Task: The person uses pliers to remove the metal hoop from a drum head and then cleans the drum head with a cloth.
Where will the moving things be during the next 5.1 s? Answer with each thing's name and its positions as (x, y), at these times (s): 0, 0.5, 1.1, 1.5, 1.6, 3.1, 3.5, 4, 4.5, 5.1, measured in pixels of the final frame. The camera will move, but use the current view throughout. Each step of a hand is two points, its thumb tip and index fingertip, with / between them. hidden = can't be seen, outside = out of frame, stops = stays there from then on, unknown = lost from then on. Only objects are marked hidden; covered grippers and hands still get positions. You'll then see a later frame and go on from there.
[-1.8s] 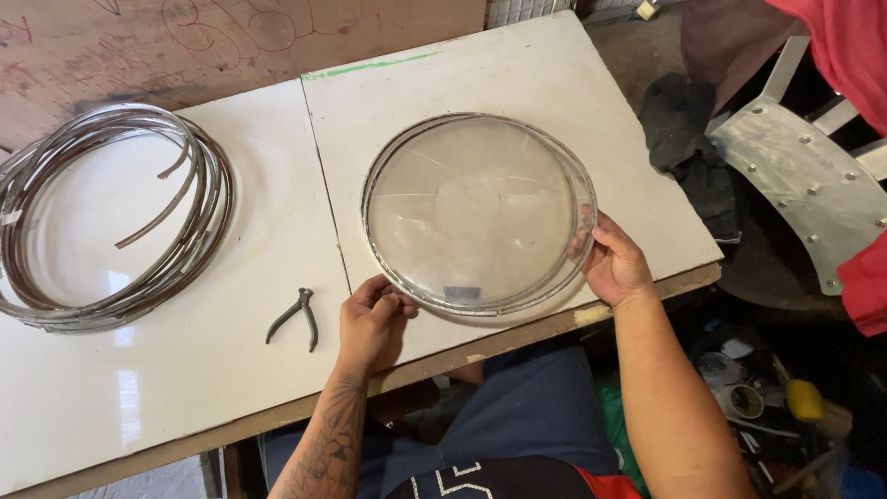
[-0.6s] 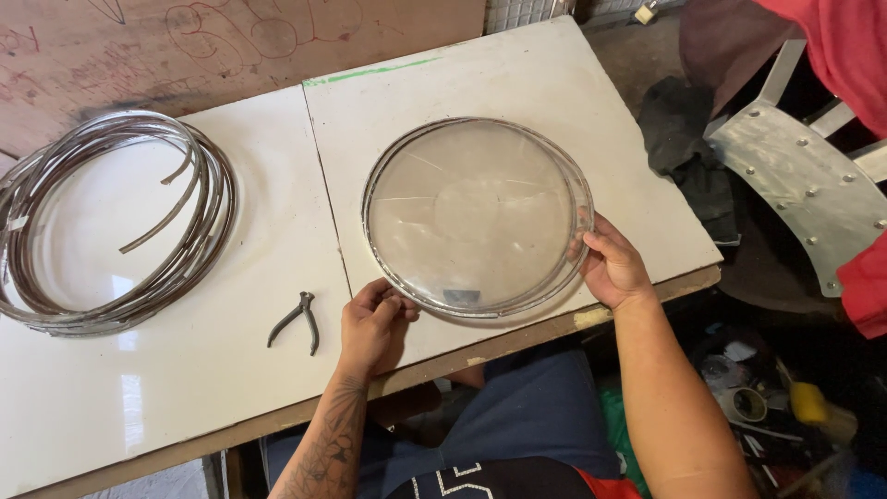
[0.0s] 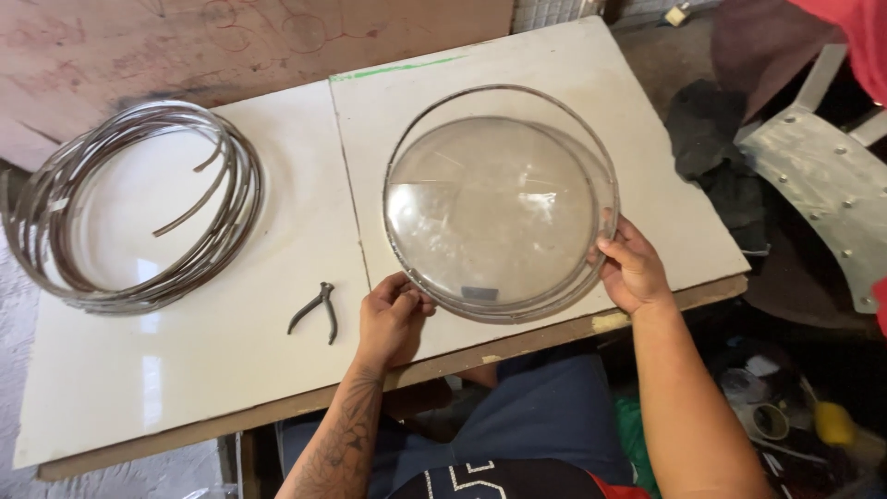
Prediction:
clear drum head with metal hoop: (500, 200) (498, 210) (498, 204) (521, 158) (534, 144) (558, 108) (558, 109) (554, 110) (547, 117) (545, 145)
small black pliers: (319, 308) (319, 308) (321, 307) (342, 317) (382, 333) (448, 333) (442, 331) (442, 331) (431, 329) (437, 338)
left hand: (419, 294)/(420, 276) (423, 286)/(404, 270) (347, 324)/(306, 310) (340, 316)/(362, 305) (377, 334)/(393, 321) (443, 364)/(467, 359) (445, 351)/(441, 365) (443, 351)/(430, 364) (433, 351)/(431, 363) (434, 365)/(454, 360)
right hand: (597, 243)/(602, 211) (600, 248)/(600, 220) (567, 226)/(587, 239) (590, 213)/(611, 236) (606, 212)/(627, 239) (625, 255)/(644, 290) (626, 251)/(639, 284) (625, 234)/(636, 265) (638, 227)/(639, 242) (666, 222)/(643, 218)

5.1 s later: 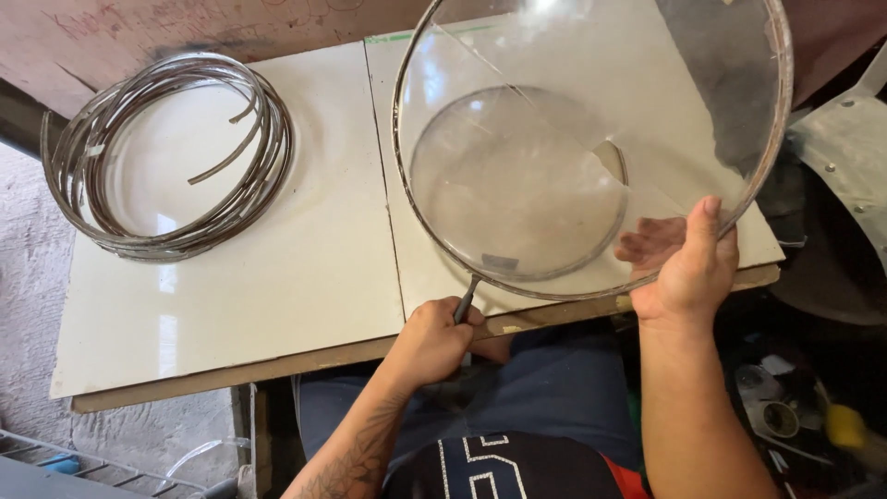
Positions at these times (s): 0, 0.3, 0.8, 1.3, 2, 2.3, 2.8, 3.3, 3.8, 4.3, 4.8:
left hand: (460, 328)/(478, 326) (462, 336)/(482, 328) (462, 333)/(483, 319) (481, 328)/(481, 329) (463, 315)/(451, 327) (462, 317)/(447, 328) (462, 330)/(482, 323) (476, 331)/(488, 321) (476, 319)/(474, 337) (474, 322)/(458, 337) (461, 318)/(445, 329)
right hand: (715, 196)/(686, 193) (722, 195)/(687, 196) (715, 196)/(684, 202) (708, 204)/(675, 218) (712, 207)/(675, 222) (716, 196)/(661, 229) (720, 202)/(692, 196) (719, 208)/(683, 207) (709, 223)/(664, 252) (701, 229)/(654, 268) (696, 230)/(653, 261)

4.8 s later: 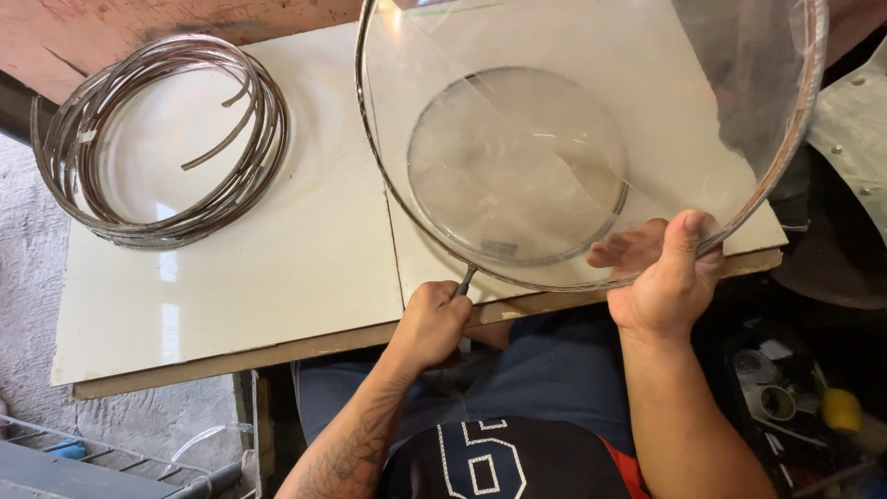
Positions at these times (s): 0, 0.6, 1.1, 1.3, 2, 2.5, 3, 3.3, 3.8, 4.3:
clear drum head with metal hoop: (590, 80) (582, 91) (607, 84) (606, 83) (601, 81) (588, 85) (586, 91) (601, 95) (599, 93) (598, 87)
left hand: (459, 305)/(442, 316) (460, 314)/(450, 326) (466, 320)/(485, 312) (469, 320)/(488, 310) (466, 313)/(454, 322) (462, 311)/(455, 322) (460, 308)/(444, 321) (463, 317)/(480, 315) (465, 318)/(477, 320) (475, 300)/(462, 322)
right hand: (696, 212)/(652, 246) (705, 186)/(653, 213) (727, 194)/(688, 201) (723, 195)/(687, 203) (705, 209)/(644, 252) (706, 188)/(651, 219) (735, 184)/(692, 186) (749, 173)/(698, 196) (746, 180)/(694, 202) (733, 193)/(684, 213)

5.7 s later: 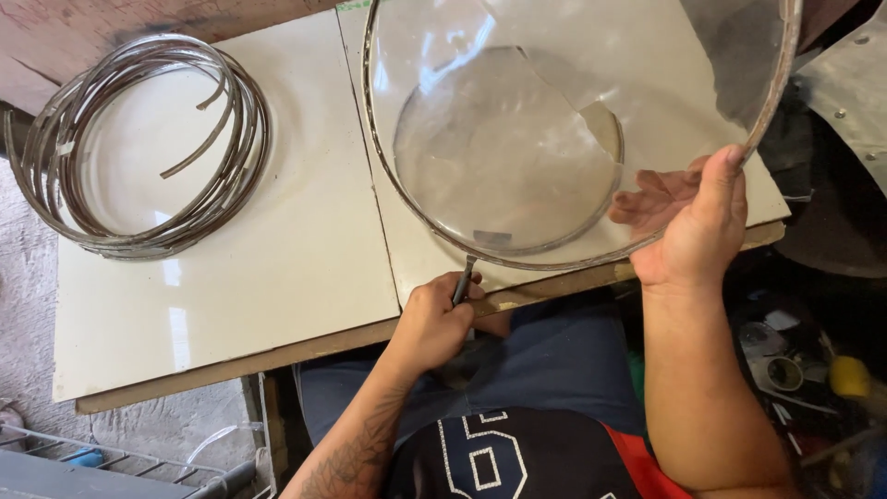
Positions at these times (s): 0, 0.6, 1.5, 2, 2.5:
left hand: (459, 309)/(479, 292) (472, 319)/(498, 326) (460, 306)/(447, 313) (466, 306)/(450, 320) (461, 315)/(476, 319)
right hand: (740, 148)/(689, 175) (749, 161)/(692, 184) (727, 180)/(676, 199) (719, 157)/(674, 184) (740, 162)/(686, 194)

